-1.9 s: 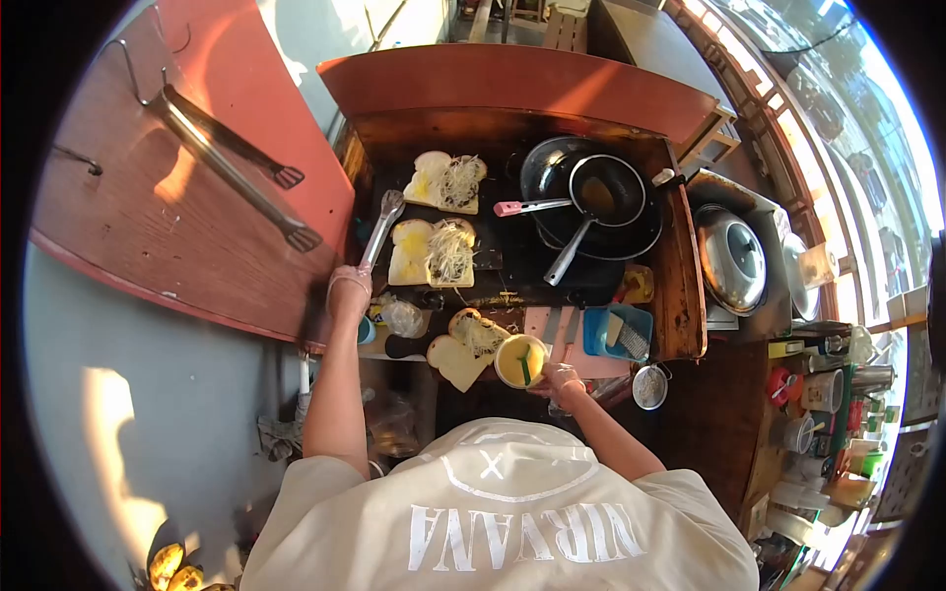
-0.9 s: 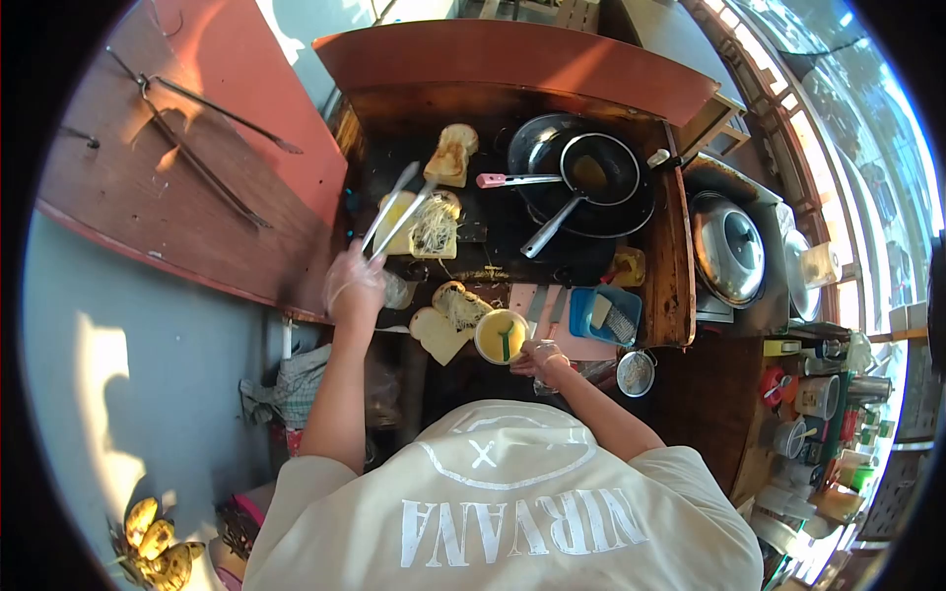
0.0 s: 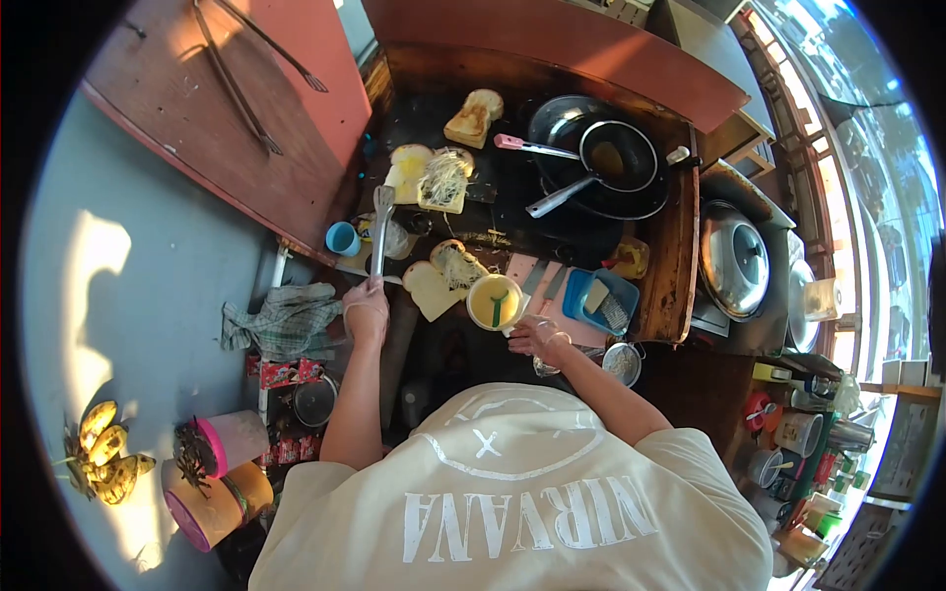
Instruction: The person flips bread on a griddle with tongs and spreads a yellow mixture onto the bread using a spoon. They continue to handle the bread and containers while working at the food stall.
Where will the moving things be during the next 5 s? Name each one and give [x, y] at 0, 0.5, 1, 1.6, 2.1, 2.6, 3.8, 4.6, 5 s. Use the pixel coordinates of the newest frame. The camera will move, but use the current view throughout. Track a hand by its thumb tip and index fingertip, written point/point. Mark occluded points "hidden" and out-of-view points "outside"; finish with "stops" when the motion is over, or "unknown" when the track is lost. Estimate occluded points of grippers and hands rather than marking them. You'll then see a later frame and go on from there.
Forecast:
red-handled metal tongs: [378, 248] [405, 237] [388, 259] [202, 103] [230, 112] [214, 104] stops
square pink margarine container: [631, 257] [631, 257] [631, 257] [631, 257] [631, 257] [631, 257] [647, 246] [568, 305] [496, 276]
red plastic spoon: hidden hidden hidden hidden hidden [632, 257] [632, 257] [595, 306] [503, 267]
left hand: [376, 277]/[382, 286] [387, 269]/[374, 255] [371, 309]/[363, 299] [127, 100]/[145, 58] [189, 74]/[202, 60] [316, 178]/[341, 148] [654, 273]/[648, 271] [583, 346]/[578, 341] [473, 278]/[477, 268]
right hand: [520, 315]/[513, 327] [522, 319]/[515, 330] [518, 318]/[512, 326] [538, 310]/[530, 315] [546, 316]/[538, 324] [613, 314]/[606, 315] [594, 353]/[591, 345] [592, 316]/[576, 308] [521, 284]/[512, 278]

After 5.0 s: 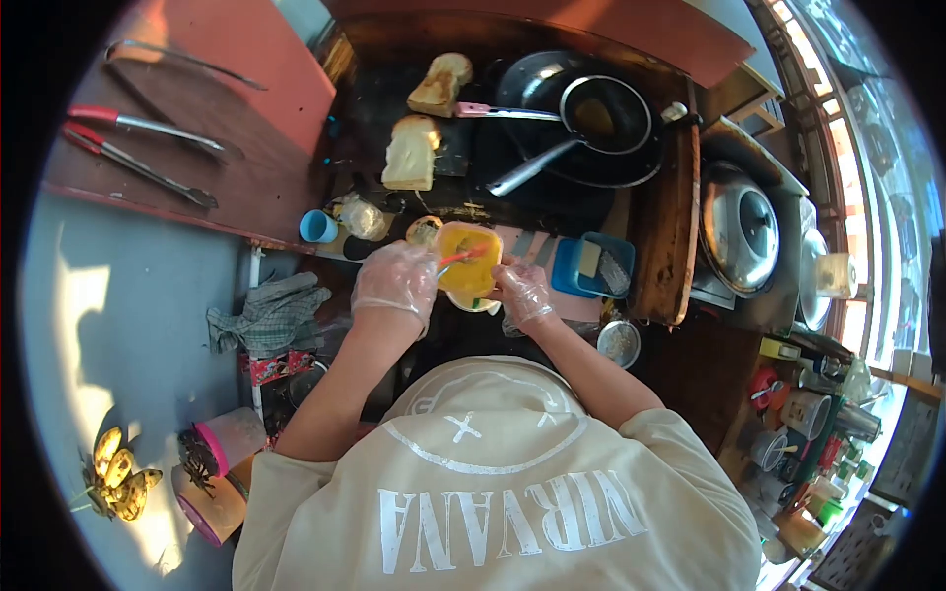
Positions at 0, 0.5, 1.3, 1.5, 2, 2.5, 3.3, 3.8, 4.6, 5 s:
square pink margarine container: [467, 259] [419, 202] [441, 199] [442, 210] [438, 219] [438, 227] [444, 209] [438, 203] [448, 224] [448, 235]
red plastic spoon: [458, 259] [379, 225] [409, 66] [396, 92] [404, 79] [418, 63] [411, 214] [388, 198] [369, 142] [381, 124]
metal spoon: [445, 270] [373, 210] [395, 198] [394, 209] [390, 221] [392, 227] [418, 214] [379, 214] [403, 226] [403, 239]
left hand: [426, 273]/[431, 261] [355, 236]/[363, 240] [381, 76]/[384, 69] [369, 97]/[379, 92] [368, 92]/[380, 84] [384, 67]/[394, 61] [379, 224]/[385, 218] [354, 211]/[366, 205] [339, 160]/[348, 149] [345, 146]/[352, 137]
right hand: [489, 269]/[483, 260] [419, 210]/[427, 198] [451, 205]/[448, 205] [458, 213]/[453, 214] [456, 221]/[453, 220] [458, 229]/[453, 227] [454, 219]/[459, 209] [445, 210]/[447, 205] [463, 228]/[457, 231] [462, 239]/[457, 242]

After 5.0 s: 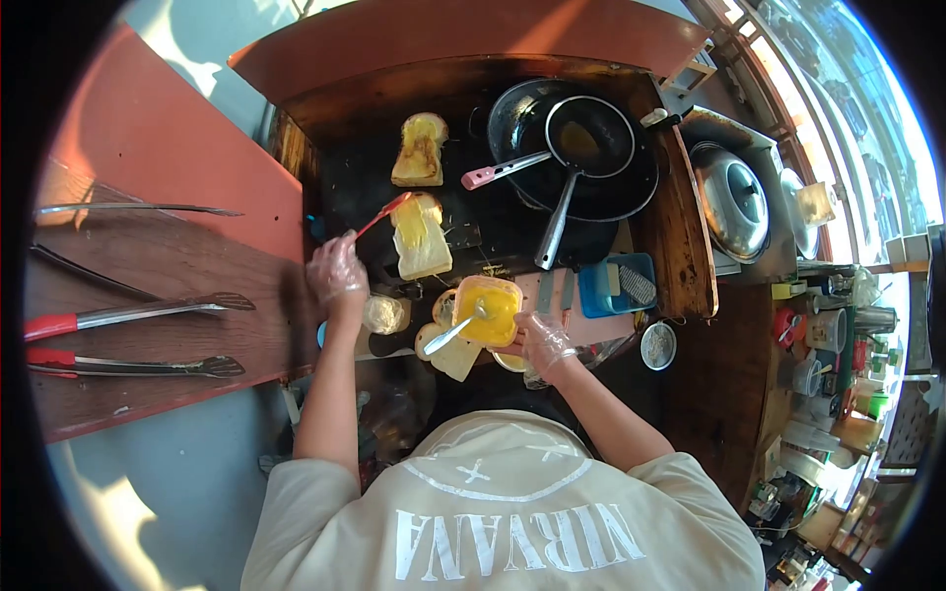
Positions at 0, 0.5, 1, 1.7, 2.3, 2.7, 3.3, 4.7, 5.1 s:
square pink margarine container: [488, 310] [485, 303] [473, 296] [471, 300] [494, 321] [519, 342] [525, 347] [570, 350] [574, 341]
red plastic spoon: [381, 216] [443, 280] [441, 300] [392, 263] [404, 244] [396, 247] [533, 384] [534, 358] [539, 349]
metal spoon: [451, 332] [449, 324] [429, 325] [439, 318] [460, 344] [488, 366] hidden [542, 378] [546, 370]
left hand: [351, 251]/[356, 240] [407, 286]/[403, 288] [416, 307]/[412, 301] [357, 279]/[361, 271] [380, 282]/[382, 265] [379, 290]/[376, 273] [497, 400]/[481, 390] [417, 290]/[426, 296] [166, 425]/[161, 391]
right hand: [513, 315]/[504, 317] [511, 312]/[505, 315] [495, 302]/[490, 293] [496, 303]/[491, 307] [517, 322]/[509, 324] [541, 342]/[532, 340] [557, 345]/[537, 346] [603, 349]/[578, 346] [582, 370]/[576, 356]

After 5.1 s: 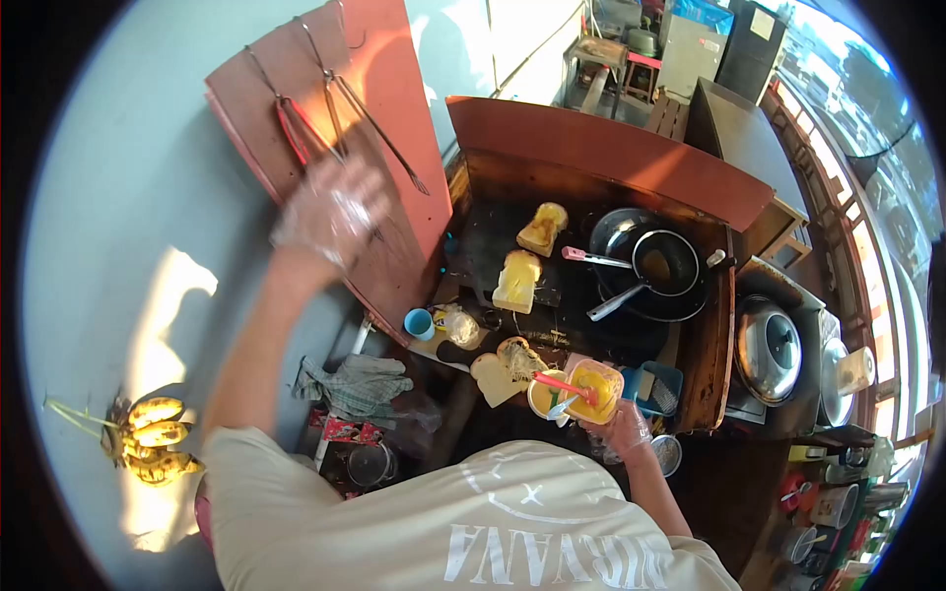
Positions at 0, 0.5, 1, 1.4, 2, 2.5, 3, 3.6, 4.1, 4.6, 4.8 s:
red-handled metal tongs: [307, 145] [327, 163] [456, 265] [495, 246] [459, 277] [488, 248] [459, 230] [435, 320] [465, 311] [471, 304] [472, 283]
browned toast sandwich: [542, 229] [542, 229] [542, 229] [546, 228] [506, 220] [507, 217] [488, 214] [490, 225] stops
pale toast sandwich: [517, 281] [517, 281] [517, 281] [517, 281] [517, 281] [517, 281] [517, 281] [517, 281] [517, 281] [518, 274] [518, 249]
square pink margarine container: [593, 392] [589, 396] [598, 397] [601, 393] [595, 384] [603, 395] [615, 398] [597, 391] [595, 403] stops
red plastic spoon: [565, 386] [560, 391] [571, 389] [578, 381] [571, 371] [580, 385] [590, 386] [568, 383] [567, 394] [576, 393] [574, 390]
left hand: [363, 215]/[374, 203] [301, 144]/[307, 139] [436, 284]/[435, 280] [477, 254]/[474, 267] [438, 295]/[435, 314] [482, 255]/[480, 268] [440, 253]/[435, 237] [399, 350]/[401, 331] [424, 316]/[432, 307] [426, 313]/[435, 299] [434, 293]/[439, 280]
right hand: [590, 414]/[590, 407] [598, 418]/[587, 401] [622, 406]/[601, 401] [622, 404]/[605, 398] [616, 393]/[599, 385] [622, 406]/[607, 399] [634, 408]/[620, 397] [620, 397]/[602, 391] [616, 412]/[600, 408] stops

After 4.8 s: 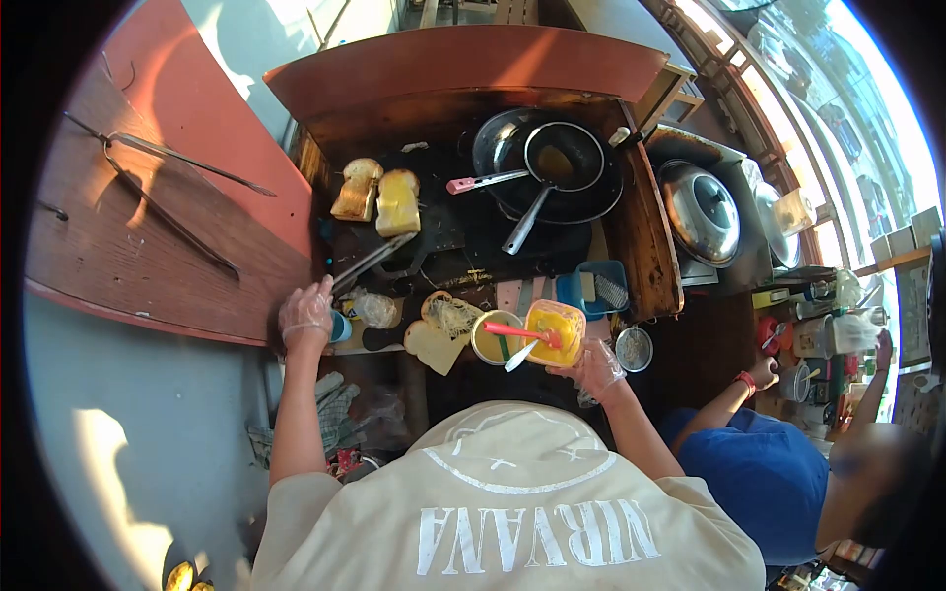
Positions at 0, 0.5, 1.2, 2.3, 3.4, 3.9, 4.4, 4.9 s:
red-handled metal tongs: [364, 266] [402, 289] [382, 222] [260, 228] [159, 257] stops
pale toast sandwich: [398, 202] [393, 193] [385, 166] [408, 190] stops
square pink margarine container: [554, 332] [562, 333] [591, 340] [553, 336] [472, 307] [444, 289] [434, 260] [433, 240]
red plastic spoon: [522, 332] [531, 331] [560, 339] [520, 344] [441, 320] [433, 291] [418, 278] [392, 235]
metal spoon: [522, 353] [532, 351] [561, 360] [530, 366] [444, 333] [418, 318] [414, 275] [399, 258]
left hand: [329, 299]/[328, 281] [400, 317]/[407, 325] [380, 253]/[373, 252] [157, 265]/[159, 226] [453, 350]/[419, 345] [404, 288]/[396, 288] [398, 280]/[397, 280] [373, 243]/[375, 248]
right hand: [581, 336]/[559, 333] [589, 336]/[568, 330] [623, 340]/[598, 342] [561, 358]/[554, 349] [500, 305]/[489, 311] [470, 287]/[461, 291] [453, 262]/[452, 262] [451, 238]/[447, 246]

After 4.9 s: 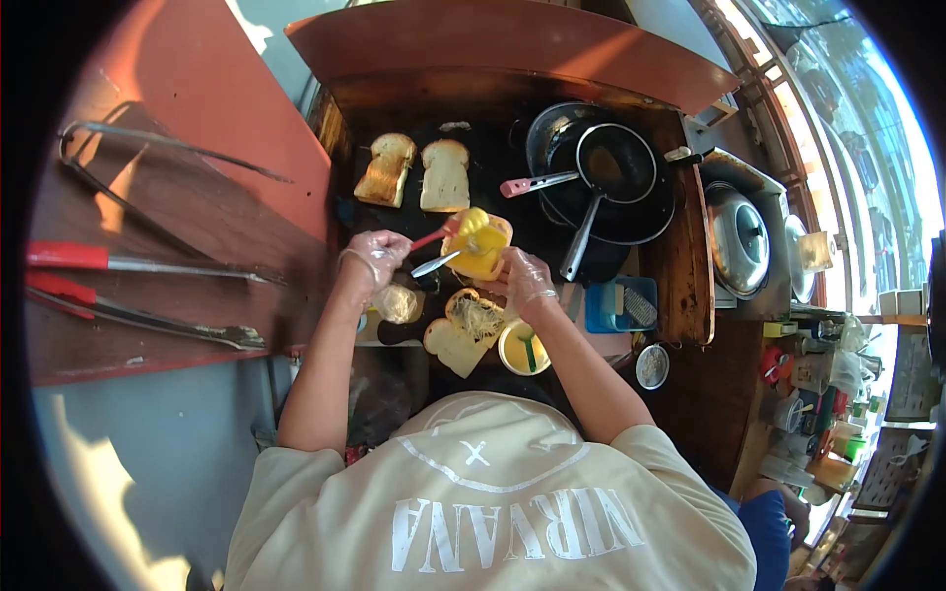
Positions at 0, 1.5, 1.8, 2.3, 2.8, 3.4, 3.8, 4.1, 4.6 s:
square pink margarine container: [477, 245] [495, 293] [490, 278] [471, 266] [464, 249] [469, 265] [472, 277] [472, 282] [487, 291]
red plastic spoon: [433, 236] [441, 194] [469, 289] [466, 292] [443, 274] [379, 199] [370, 169] [376, 158] [392, 188]
metal spoon: [438, 262] [459, 314] [447, 304] [435, 280] [418, 266] [426, 280] [432, 292] [431, 297] [447, 307]
left hand: [410, 245]/[410, 249] [406, 209]/[408, 205] [435, 297]/[435, 293] [446, 315]/[450, 303] [423, 301]/[429, 290] [359, 242]/[362, 220] [369, 210]/[372, 186] [364, 197]/[368, 178] [367, 225]/[367, 215]
right hand: [501, 248]/[492, 254] [523, 297]/[509, 302] [515, 286]/[506, 281] [487, 277]/[485, 265] [485, 261]/[480, 254] [492, 274]/[484, 272] [497, 287]/[488, 286] [498, 291]/[488, 290] [512, 300]/[502, 296]

